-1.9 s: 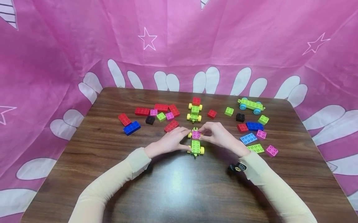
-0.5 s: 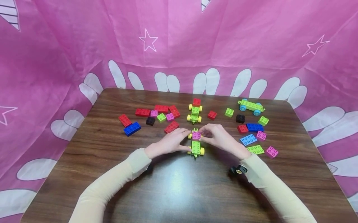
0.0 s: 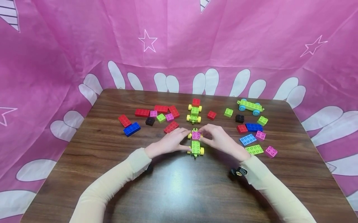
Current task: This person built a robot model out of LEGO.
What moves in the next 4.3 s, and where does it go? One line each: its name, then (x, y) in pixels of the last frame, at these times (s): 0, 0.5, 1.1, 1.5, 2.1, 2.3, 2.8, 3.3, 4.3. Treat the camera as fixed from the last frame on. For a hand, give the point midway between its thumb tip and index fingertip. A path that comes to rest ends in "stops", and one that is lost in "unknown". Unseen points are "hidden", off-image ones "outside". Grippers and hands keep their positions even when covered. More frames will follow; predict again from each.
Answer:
lime green flat rectangular plate: (255, 150) (255, 150) (255, 150) (255, 150) (255, 150) (255, 150) (255, 150) (253, 151) (232, 148)
right hand: (202, 137) (202, 138) (205, 138) (212, 137) (233, 135) (239, 136) (255, 144) (254, 153) (237, 150)

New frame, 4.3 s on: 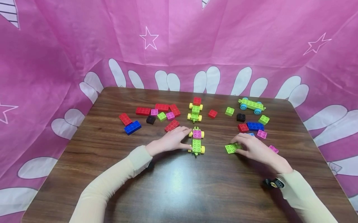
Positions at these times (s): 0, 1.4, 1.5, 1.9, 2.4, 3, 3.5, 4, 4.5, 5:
lime green flat rectangular plate: (233, 147) (224, 143) (223, 143) (220, 140) (214, 135) (207, 133) (204, 133) (201, 134) stops
right hand: (238, 149) (225, 145) (225, 145) (222, 141) (216, 137) (208, 134) (206, 135) (204, 135) stops

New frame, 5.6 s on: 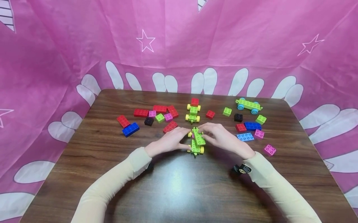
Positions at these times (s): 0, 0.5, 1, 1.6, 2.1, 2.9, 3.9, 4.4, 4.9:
right hand: (203, 136) (202, 136) (201, 135) (200, 136) (199, 136) (199, 136) (202, 135) (202, 136) (209, 123)

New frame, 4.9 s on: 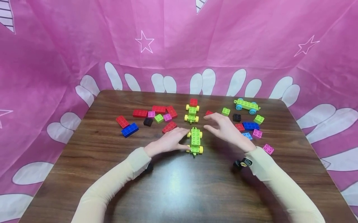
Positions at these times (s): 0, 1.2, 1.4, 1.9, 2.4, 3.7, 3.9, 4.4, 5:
red square brick: (209, 113) (209, 114) (209, 114) (209, 114) (209, 118) (205, 125) (205, 124) (202, 125) (198, 129)
right hand: (208, 123) (213, 113) (214, 114) (214, 115) (214, 118) (209, 127) (209, 126) (207, 127) (202, 130)

